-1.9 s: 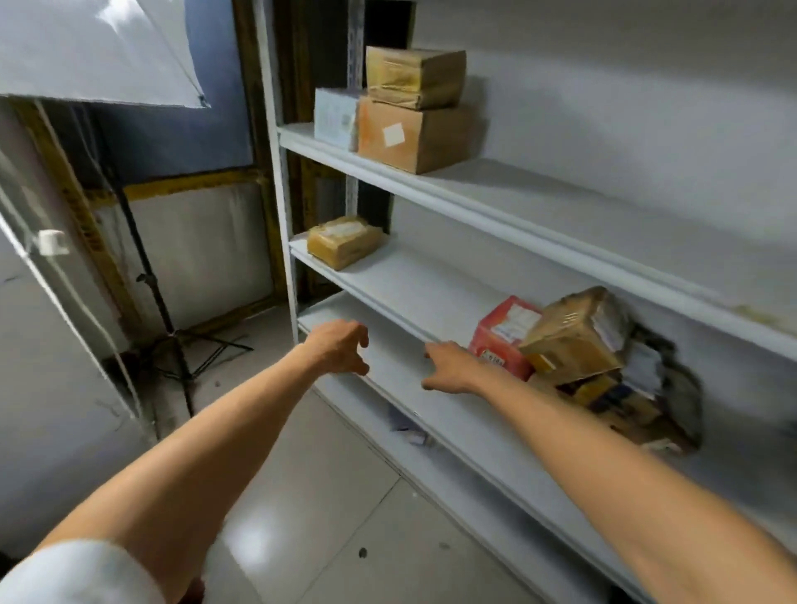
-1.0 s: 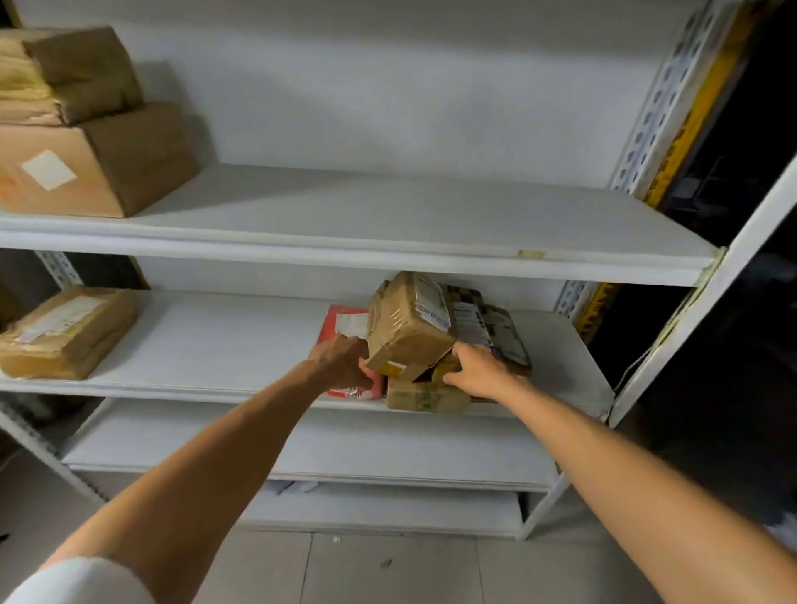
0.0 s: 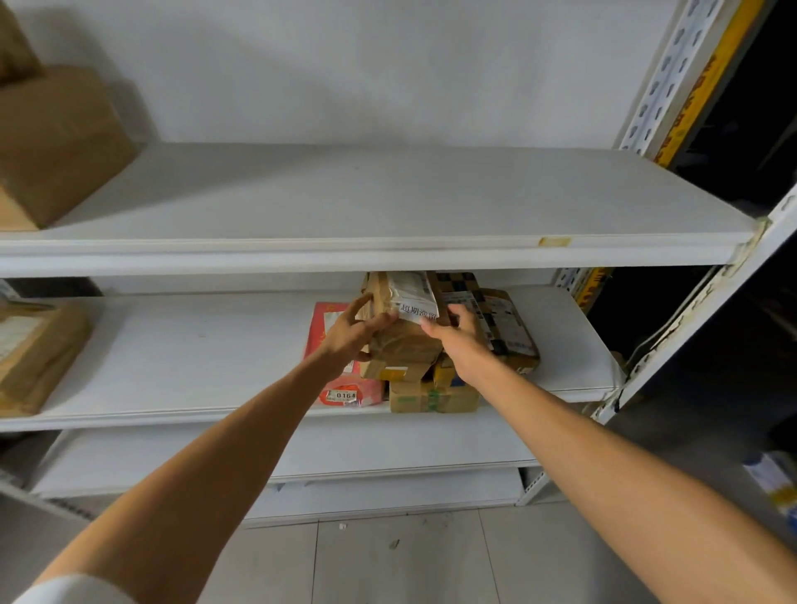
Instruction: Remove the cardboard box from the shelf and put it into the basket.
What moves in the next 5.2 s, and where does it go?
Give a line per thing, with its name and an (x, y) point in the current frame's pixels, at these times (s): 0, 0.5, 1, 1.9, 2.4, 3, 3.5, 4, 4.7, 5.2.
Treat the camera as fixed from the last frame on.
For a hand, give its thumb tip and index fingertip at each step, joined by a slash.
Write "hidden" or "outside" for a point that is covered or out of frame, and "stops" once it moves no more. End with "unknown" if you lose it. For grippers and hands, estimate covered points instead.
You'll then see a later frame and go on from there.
small brown cardboard box with large white label: (402, 316) (405, 314) (393, 324) (486, 450) outside hidden hidden hidden hidden hidden
left hand: (398, 314)/(374, 294) (389, 318)/(383, 292) (377, 334)/(374, 306) (455, 468)/(470, 403) outside unknown
right hand: (419, 320)/(442, 305) (410, 313)/(441, 292) (401, 332)/(436, 310) (474, 480)/(508, 459) outside unknown

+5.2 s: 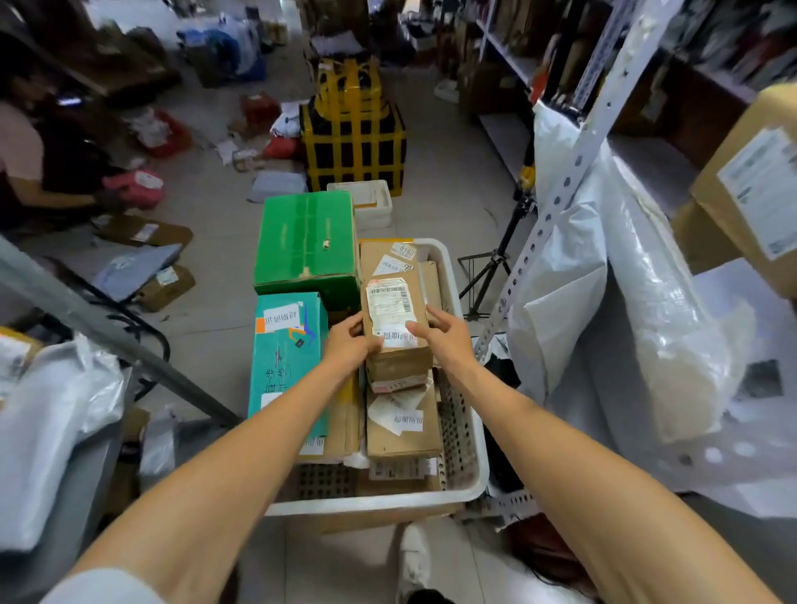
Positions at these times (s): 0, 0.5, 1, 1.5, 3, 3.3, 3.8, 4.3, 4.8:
left hand: (381, 343)/(368, 312) (352, 317)/(340, 291) (276, 375)/(258, 346) (110, 526)/(73, 531) unknown
right hand: (407, 331)/(421, 306) (359, 308)/(377, 285) (314, 379)/(322, 329) (182, 479)/(179, 395) unknown

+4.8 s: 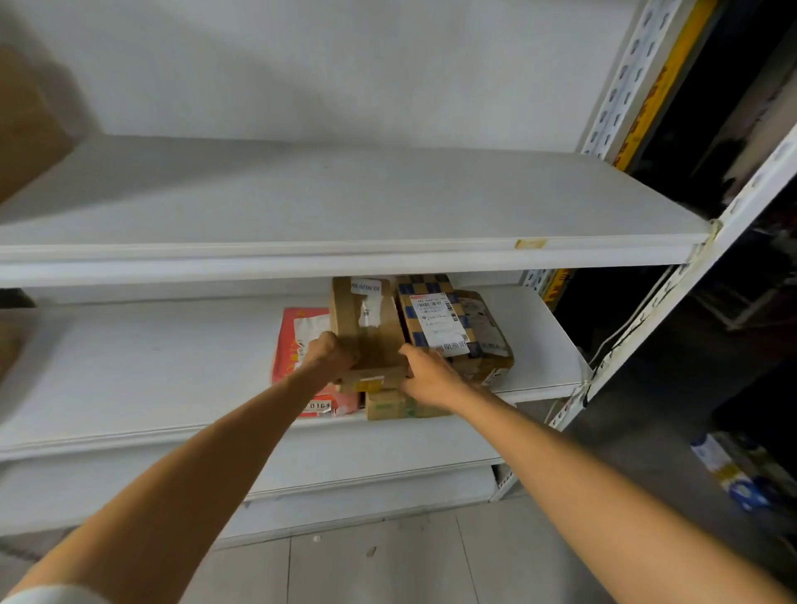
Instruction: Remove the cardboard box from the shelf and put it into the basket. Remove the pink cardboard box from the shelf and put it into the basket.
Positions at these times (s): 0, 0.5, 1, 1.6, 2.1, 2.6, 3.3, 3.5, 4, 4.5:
long brown cardboard box with torn label: (367, 331) (329, 351) (334, 352) (350, 391) (594, 558) hidden hidden hidden hidden hidden
left hand: (352, 350)/(340, 354) (301, 394)/(301, 352) (310, 385)/(296, 336) (321, 428)/(317, 355) (530, 566)/(565, 475) unknown
right hand: (400, 383)/(401, 349) (330, 380)/(365, 324) (341, 388)/(367, 337) (349, 429)/(391, 382) outside unknown

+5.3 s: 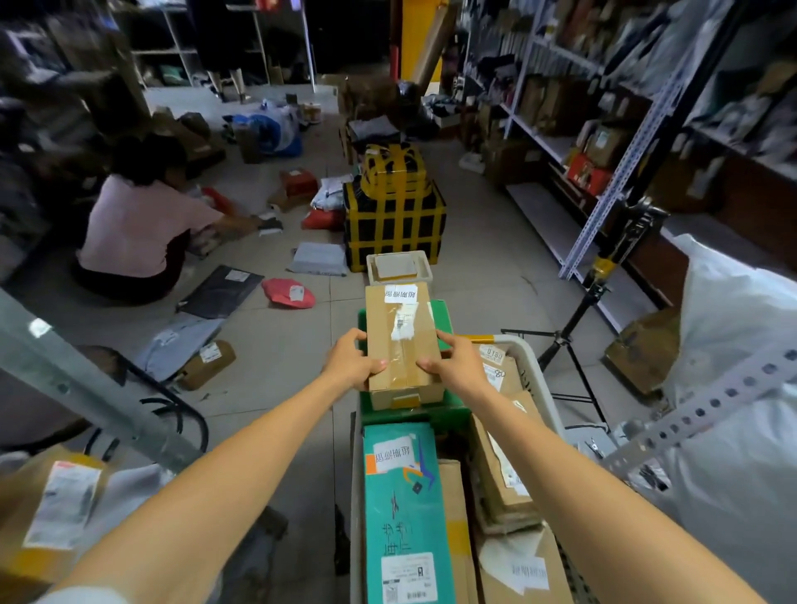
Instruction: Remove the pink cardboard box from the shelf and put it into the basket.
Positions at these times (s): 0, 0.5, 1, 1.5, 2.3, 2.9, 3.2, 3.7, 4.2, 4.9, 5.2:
left hand: (385, 362)/(372, 342) (406, 399)/(388, 353) outside unknown
right hand: (418, 361)/(436, 328) (434, 375)/(430, 339) outside/(236, 564) unknown

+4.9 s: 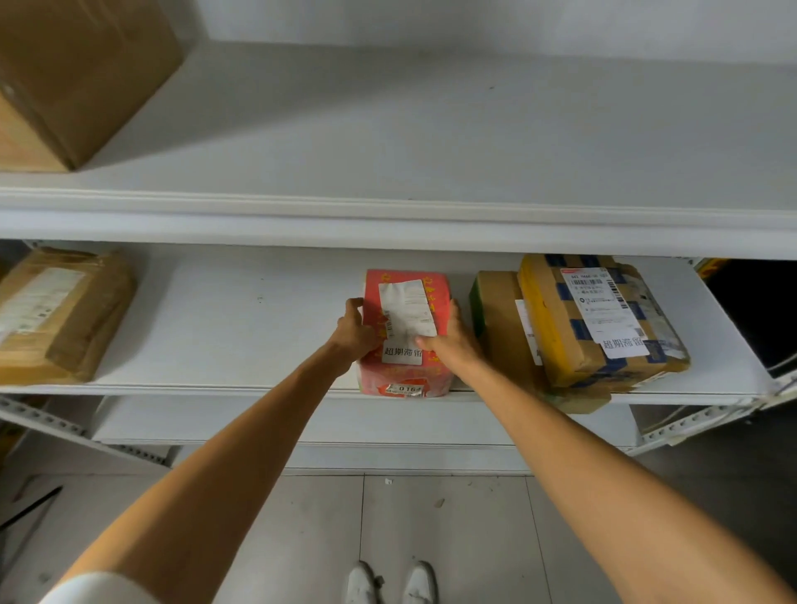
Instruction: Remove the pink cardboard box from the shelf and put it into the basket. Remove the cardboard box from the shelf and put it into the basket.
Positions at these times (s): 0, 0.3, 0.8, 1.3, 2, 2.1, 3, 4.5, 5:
pink cardboard box: (406, 331) (406, 331) (408, 333) (408, 343) (465, 488) (506, 568) hidden hidden hidden
left hand: (372, 340)/(367, 306) (380, 336)/(373, 300) (376, 339)/(371, 300) (371, 341)/(377, 307) (407, 475)/(456, 438) (458, 547)/(513, 499) unknown
right hand: (411, 341)/(445, 300) (411, 339)/(437, 300) (419, 337)/(439, 300) (400, 346)/(427, 312) (445, 524)/(507, 495) outside/(561, 595) unknown

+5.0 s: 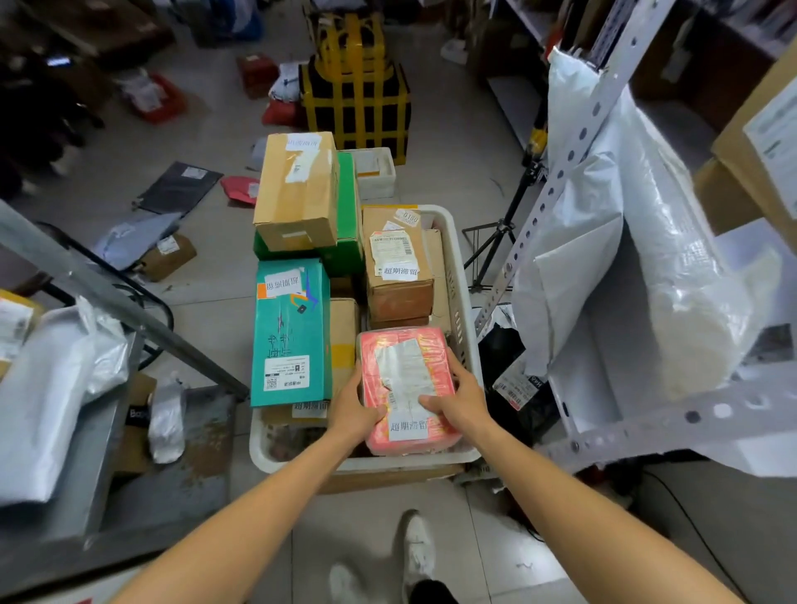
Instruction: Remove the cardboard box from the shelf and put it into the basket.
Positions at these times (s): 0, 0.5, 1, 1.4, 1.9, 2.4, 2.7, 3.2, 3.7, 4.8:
left hand: (390, 407)/(371, 358) (381, 402)/(370, 363) (361, 352)/(362, 325) (299, 353)/(292, 318) outside unknown
right hand: (424, 403)/(439, 350) (421, 401)/(430, 357) (409, 373)/(413, 323) (374, 355)/(348, 295) outside unknown

